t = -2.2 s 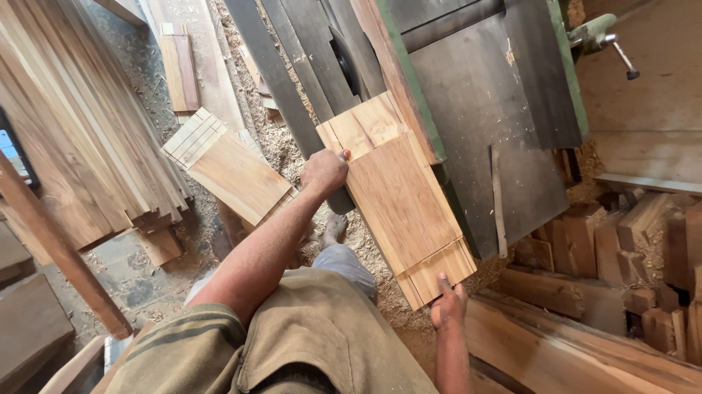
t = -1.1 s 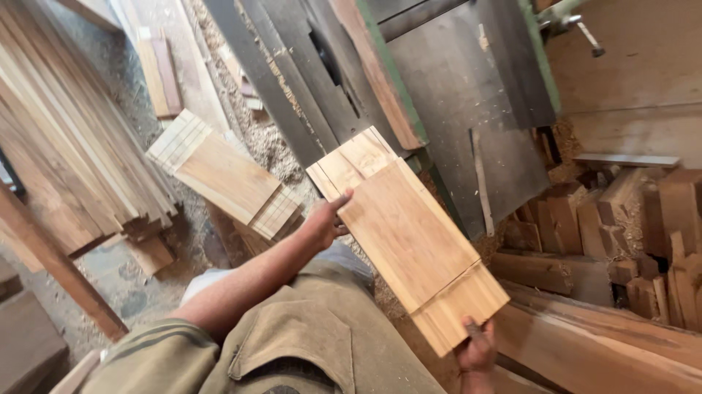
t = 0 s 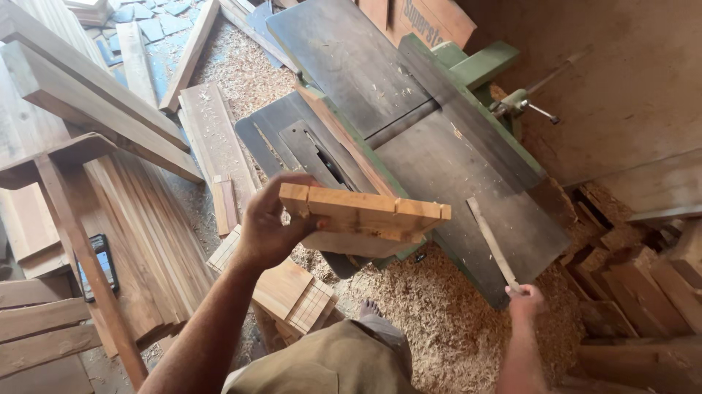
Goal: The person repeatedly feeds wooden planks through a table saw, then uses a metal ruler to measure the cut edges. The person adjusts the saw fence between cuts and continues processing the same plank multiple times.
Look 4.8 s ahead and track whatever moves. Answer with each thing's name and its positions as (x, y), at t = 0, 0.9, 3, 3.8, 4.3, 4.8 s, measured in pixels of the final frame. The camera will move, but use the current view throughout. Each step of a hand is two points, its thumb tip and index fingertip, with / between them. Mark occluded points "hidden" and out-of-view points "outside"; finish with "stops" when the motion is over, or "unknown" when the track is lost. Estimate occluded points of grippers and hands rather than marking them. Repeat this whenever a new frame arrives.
wide wooden plank with tenon ends: (362, 223) (377, 210) hidden hidden hidden (378, 220)
metal ruler: (491, 243) (389, 188) hidden hidden hidden hidden
left hand: (326, 224)/(314, 182) (346, 172)/(355, 167) unknown
right hand: (508, 283)/(518, 284) (453, 210)/(453, 209) (545, 258)/(523, 255) (547, 256)/(523, 252) (558, 254)/(537, 266) (567, 256)/(556, 266)

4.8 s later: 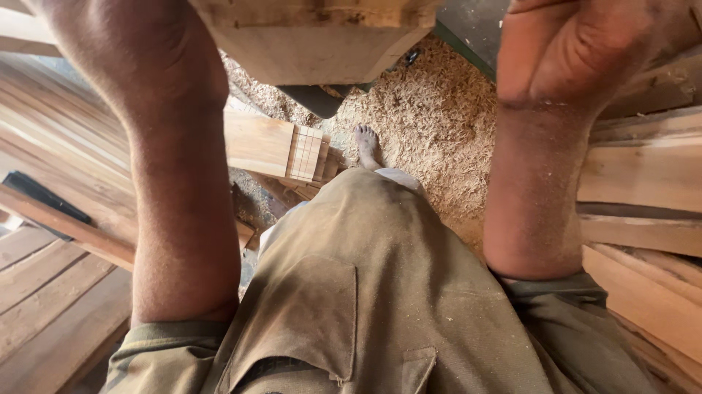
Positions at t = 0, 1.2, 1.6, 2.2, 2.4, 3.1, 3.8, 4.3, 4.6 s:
wide wooden plank with tenon ends: (318, 42) (329, 34) outside (215, 30) (221, 72) (255, 49) stops
metal ruler: hidden hidden outside (490, 3) (493, 20) stops
left hand: outside outside outside (60, 2)/(75, 2) (69, 35)/(102, 38) (217, 20)/(196, 4) (410, 33)/(405, 25) (409, 29)/(405, 20) (409, 24)/(404, 18)
right hand: outside (581, 48)/(583, 43) (524, 8)/(524, 4) (517, 17)/(516, 14) (522, 36)/(521, 34) (402, 81)/(410, 64) (414, 79)/(420, 80) (412, 71)/(416, 74) (413, 77)/(416, 76)

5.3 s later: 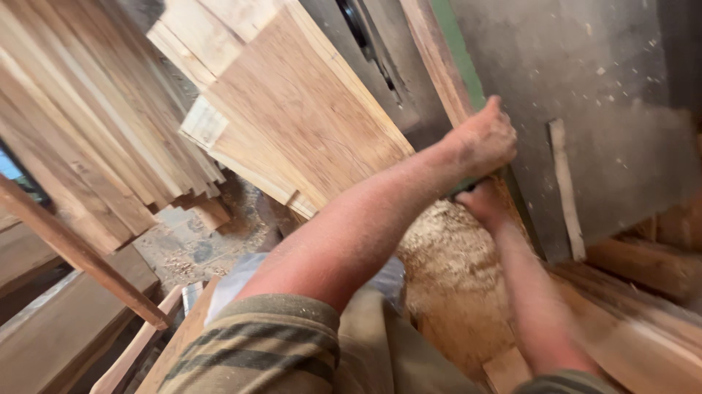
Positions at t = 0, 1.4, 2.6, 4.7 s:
wide wooden plank with tenon ends: (296, 104) (296, 104) (331, 140) (444, 246)
green saw fence with wooden face: (444, 60) (393, 78) stops
right hand: (450, 195)/(457, 176) outside (398, 235)/(399, 221) unknown

